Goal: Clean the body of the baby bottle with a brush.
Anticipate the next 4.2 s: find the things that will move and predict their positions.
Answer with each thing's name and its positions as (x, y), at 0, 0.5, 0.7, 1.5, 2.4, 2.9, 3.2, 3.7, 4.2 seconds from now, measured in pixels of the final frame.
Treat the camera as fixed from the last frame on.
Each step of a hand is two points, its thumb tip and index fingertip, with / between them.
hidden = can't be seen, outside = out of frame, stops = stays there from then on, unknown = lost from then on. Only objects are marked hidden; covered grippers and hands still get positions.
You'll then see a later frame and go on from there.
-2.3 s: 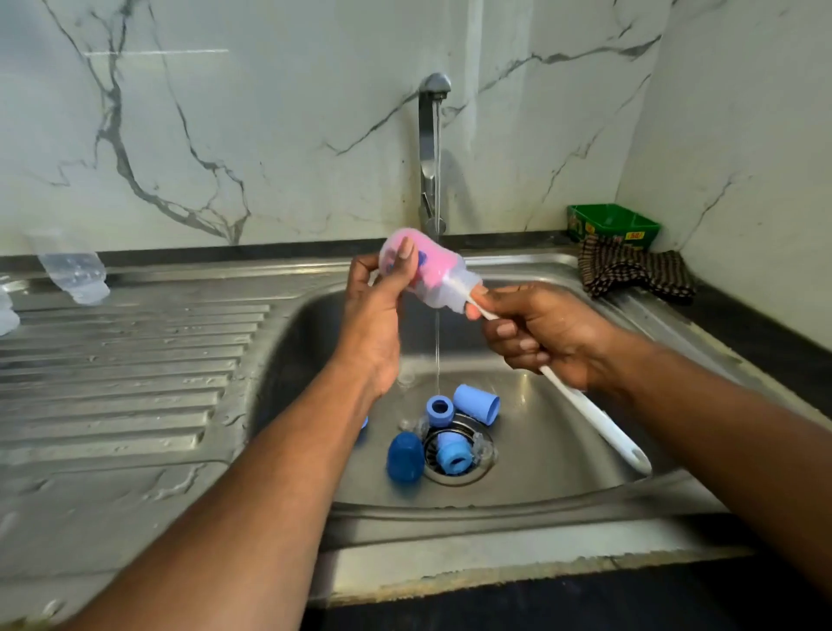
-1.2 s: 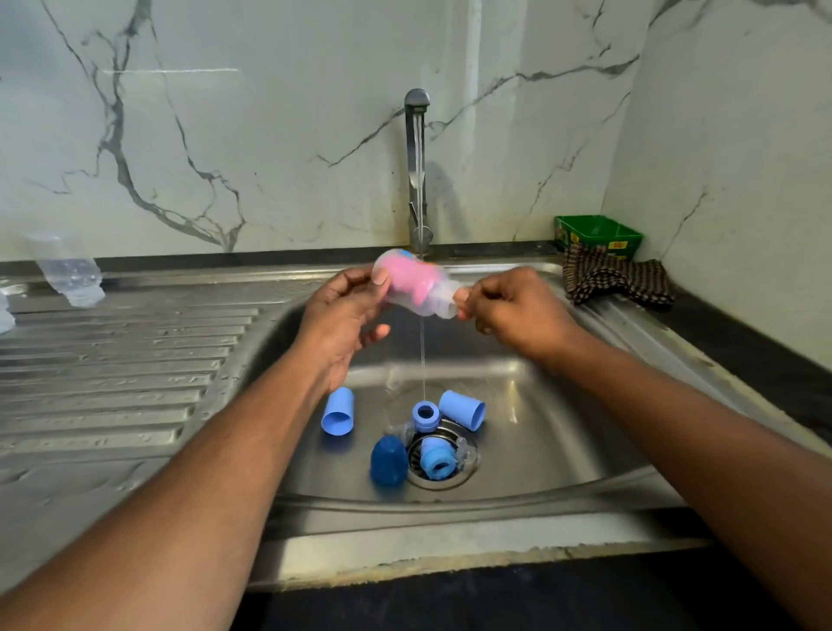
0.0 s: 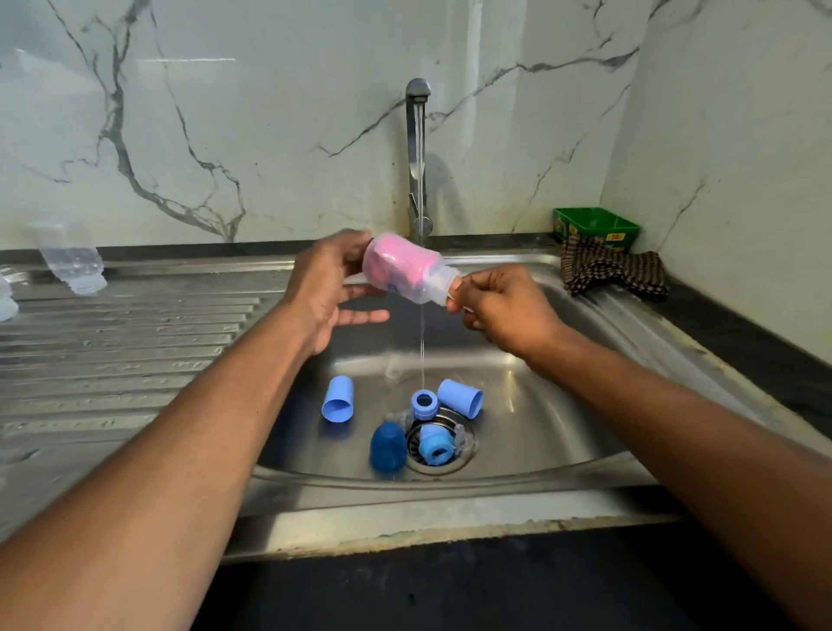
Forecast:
clear baby bottle with cartoon print: (408, 269) (408, 263) (408, 264) (416, 260) (428, 244) (428, 252) (417, 285) (385, 265) (379, 265)
white bottle brush with pink sponge head: (473, 298) (477, 287) (486, 286) (488, 279) (491, 291) (497, 296) (487, 298) (464, 297) (471, 299)
left hand: (372, 229)/(381, 251) (377, 225)/(381, 251) (387, 236)/(382, 252) (382, 198)/(383, 245) (395, 257)/(395, 246) (391, 264)/(398, 259) (394, 254)/(390, 282) (391, 241)/(378, 250) (387, 235)/(370, 254)
right hand: (455, 288)/(452, 312) (450, 274)/(453, 307) (454, 269)/(458, 288) (463, 265)/(467, 291) (469, 263)/(464, 292) (467, 266)/(469, 297) (451, 285)/(467, 314) (439, 287)/(459, 309) (444, 291)/(467, 306)

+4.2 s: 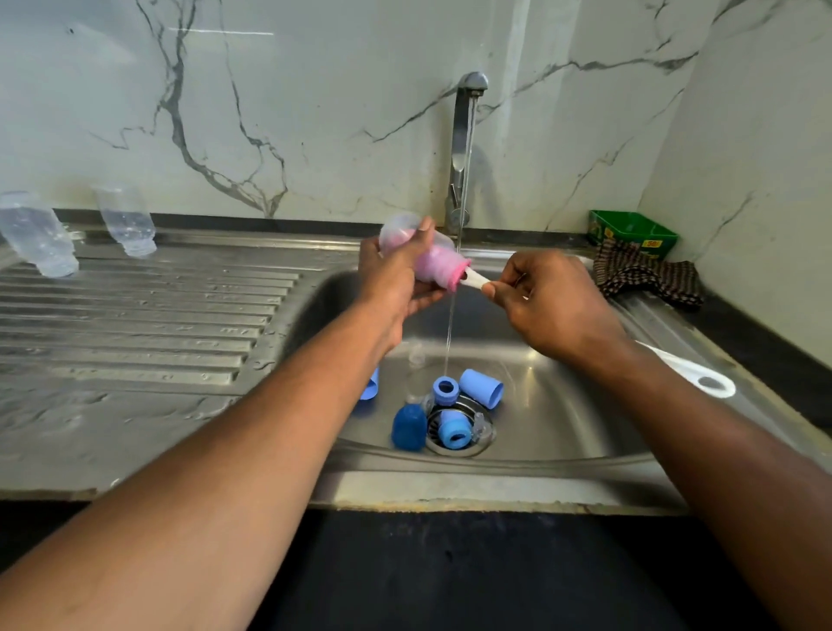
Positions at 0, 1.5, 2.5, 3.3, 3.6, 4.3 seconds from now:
clear baby bottle with cartoon print: (420, 252) (380, 232) (346, 232) (369, 228) (379, 234) (381, 234)
white bottle brush with pink sponge head: (510, 293) (475, 282) (455, 282) (448, 277) (454, 284) (456, 286)
left hand: (432, 225)/(411, 241) (383, 200)/(389, 223) (360, 213)/(347, 222) (377, 213)/(366, 220) (387, 219)/(376, 227) (393, 205)/(365, 225)
right hand: (483, 283)/(505, 299) (481, 276)/(488, 307) (465, 277)/(478, 308) (457, 276)/(468, 308) (455, 279)/(465, 313) (435, 287)/(439, 306)

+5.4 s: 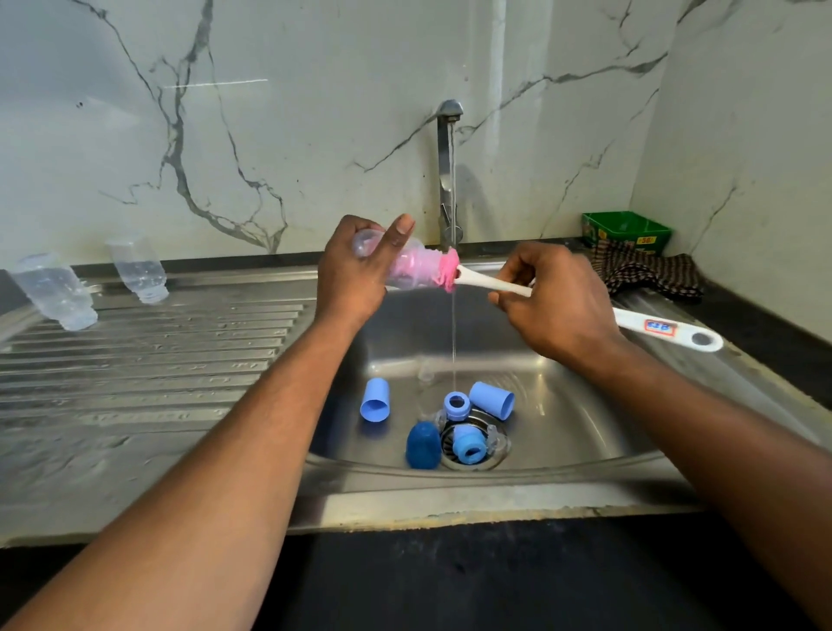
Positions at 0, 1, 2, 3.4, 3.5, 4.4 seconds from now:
clear baby bottle with cartoon print: (399, 259) (383, 283) (382, 299) (357, 286) (375, 276) (462, 295)
white bottle brush with pink sponge head: (517, 289) (492, 297) (481, 318) (564, 277) (568, 276) (562, 305)
left hand: (408, 212)/(385, 236) (385, 248)/(382, 263) (383, 266)/(379, 281) (343, 256)/(346, 275) (371, 251)/(365, 269) (481, 265)/(449, 269)
right hand: (495, 290)/(502, 289) (469, 303)/(487, 299) (457, 314)/(464, 326) (539, 283)/(548, 277) (540, 279)/(551, 275) (540, 298)/(542, 284)

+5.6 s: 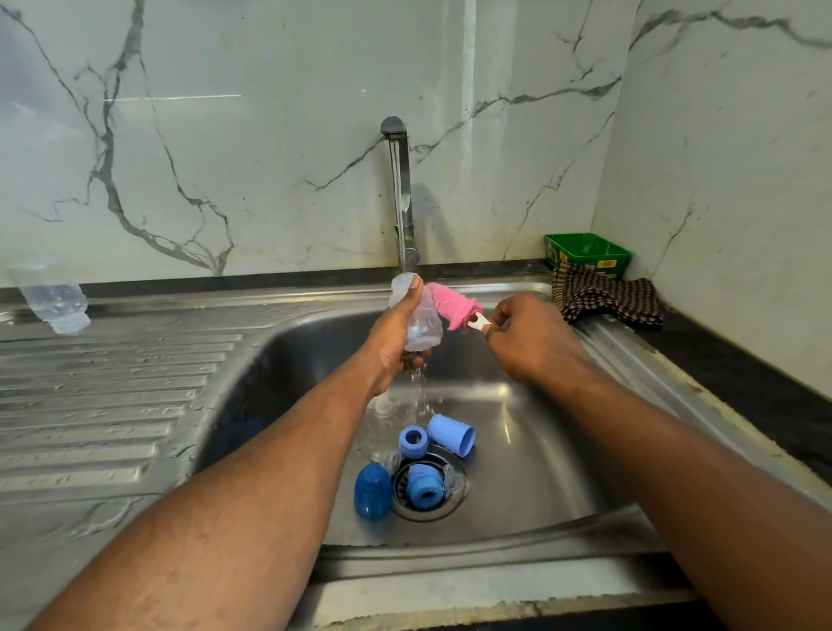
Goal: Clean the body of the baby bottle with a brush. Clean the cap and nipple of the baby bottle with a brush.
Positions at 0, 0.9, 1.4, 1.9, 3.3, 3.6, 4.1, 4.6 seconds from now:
clear baby bottle with cartoon print: (416, 314) (411, 310) (400, 346) (363, 352) (124, 285) (126, 293) stops
white bottle brush with pink sponge head: (494, 329) (499, 324) (493, 332) (520, 376) (246, 353) (256, 344) (459, 369) (520, 379)
left hand: (422, 282)/(439, 315) (437, 326)/(408, 312) (431, 346)/(396, 333) (394, 372)/(359, 312) (156, 289)/(105, 288) (137, 313)/(88, 307) (372, 388)/(355, 366) (384, 506)/(386, 451)
right hand: (490, 327)/(489, 332) (494, 321)/(492, 327) (485, 326)/(487, 337) (487, 369)/(503, 344) (228, 344)/(229, 342) (244, 342)/(242, 342) (449, 385)/(448, 374) (482, 378)/(501, 381)

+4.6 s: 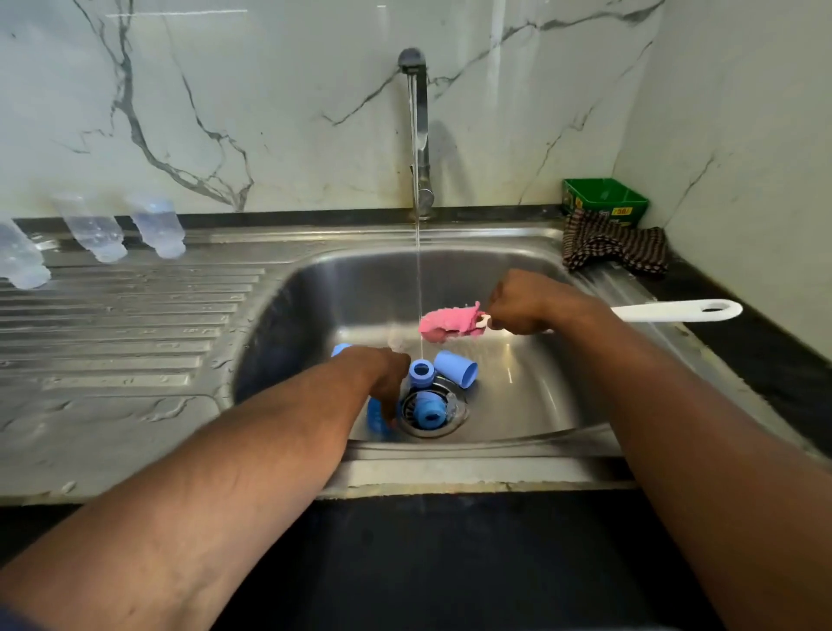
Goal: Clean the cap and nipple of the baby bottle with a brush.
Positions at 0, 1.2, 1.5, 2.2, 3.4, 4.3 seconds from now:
white bottle brush with pink sponge head: (520, 319) (532, 273) (541, 262) (486, 264) (496, 263) (477, 258)
dark blue domed bottle cap: (378, 414) (426, 268) (429, 247) (425, 213) (421, 251) (399, 251)
left hand: (393, 423)/(396, 379) (434, 262)/(423, 243) (416, 232)/(427, 250) (416, 208)/(437, 203) (426, 223)/(431, 254) (403, 238)/(386, 249)
right hand: (486, 317)/(502, 320) (503, 274)/(520, 272) (493, 258)/(510, 239) (455, 242)/(453, 243) (440, 252)/(437, 243) (458, 245)/(451, 219)

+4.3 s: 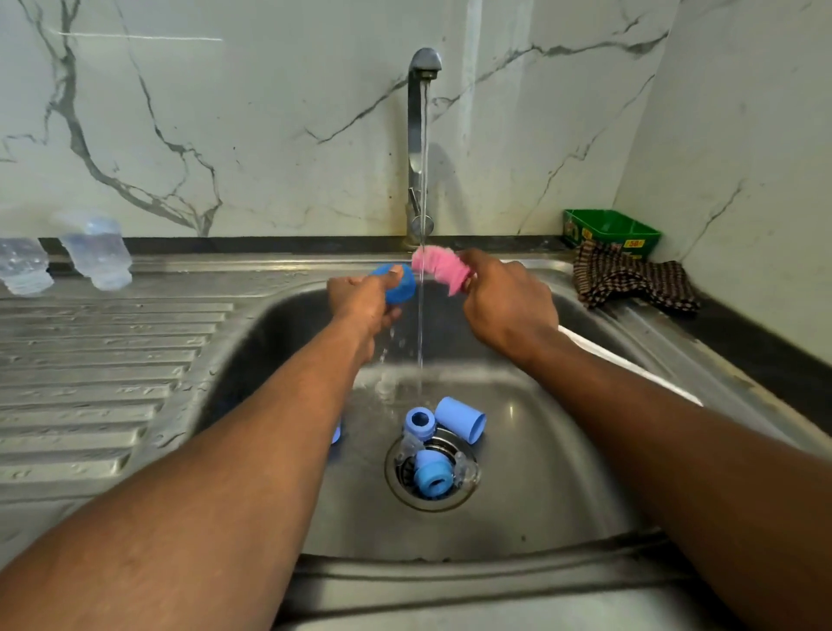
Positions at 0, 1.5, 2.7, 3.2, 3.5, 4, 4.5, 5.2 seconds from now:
white bottle brush with pink sponge head: (491, 293) (469, 285) (448, 292) (448, 293) (465, 292) (492, 292) (484, 289) (465, 286)
dark blue domed bottle cap: (395, 284) (417, 270) (414, 280) (401, 276) (404, 272) (433, 276) (423, 269) (411, 259)
left hand: (402, 269)/(380, 281) (418, 233)/(444, 265) (407, 249)/(442, 262) (397, 255)/(419, 267) (386, 249)/(409, 266) (430, 250)/(451, 274) (450, 290)/(416, 251) (440, 267)/(412, 219)
right hand: (471, 279)/(461, 248) (441, 266)/(431, 205) (433, 287)/(411, 227) (433, 287)/(413, 228) (440, 279)/(431, 221) (474, 269)/(467, 220) (465, 272)/(456, 220) (449, 269)/(431, 211)

